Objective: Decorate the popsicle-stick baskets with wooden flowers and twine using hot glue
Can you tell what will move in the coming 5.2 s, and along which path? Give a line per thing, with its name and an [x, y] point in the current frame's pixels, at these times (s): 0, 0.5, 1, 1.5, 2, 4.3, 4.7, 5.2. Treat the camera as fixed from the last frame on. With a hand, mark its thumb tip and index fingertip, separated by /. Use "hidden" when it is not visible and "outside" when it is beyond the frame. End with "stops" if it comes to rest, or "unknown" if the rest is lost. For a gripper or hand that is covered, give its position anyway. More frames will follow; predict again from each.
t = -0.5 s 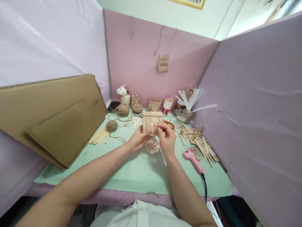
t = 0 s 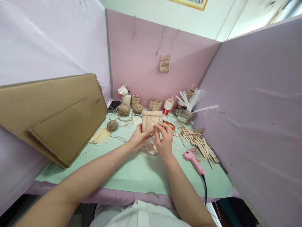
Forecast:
popsicle-stick basket with wooden flowers: [152, 121] [152, 121] [151, 120] [152, 122] [152, 122] [161, 122] [155, 124] [151, 126]
left hand: [153, 128]/[150, 122] [150, 127]/[149, 122] [151, 127]/[147, 121] [153, 130]/[146, 121] [155, 133]/[145, 119] [142, 122]/[141, 123] [143, 120]/[140, 119] [142, 120]/[141, 119]
right hand: [158, 131]/[155, 126] [152, 131]/[151, 124] [151, 134]/[148, 124] [156, 130]/[161, 122] [157, 130]/[163, 121] [164, 125]/[167, 122] [160, 126]/[160, 123] [158, 127]/[155, 124]

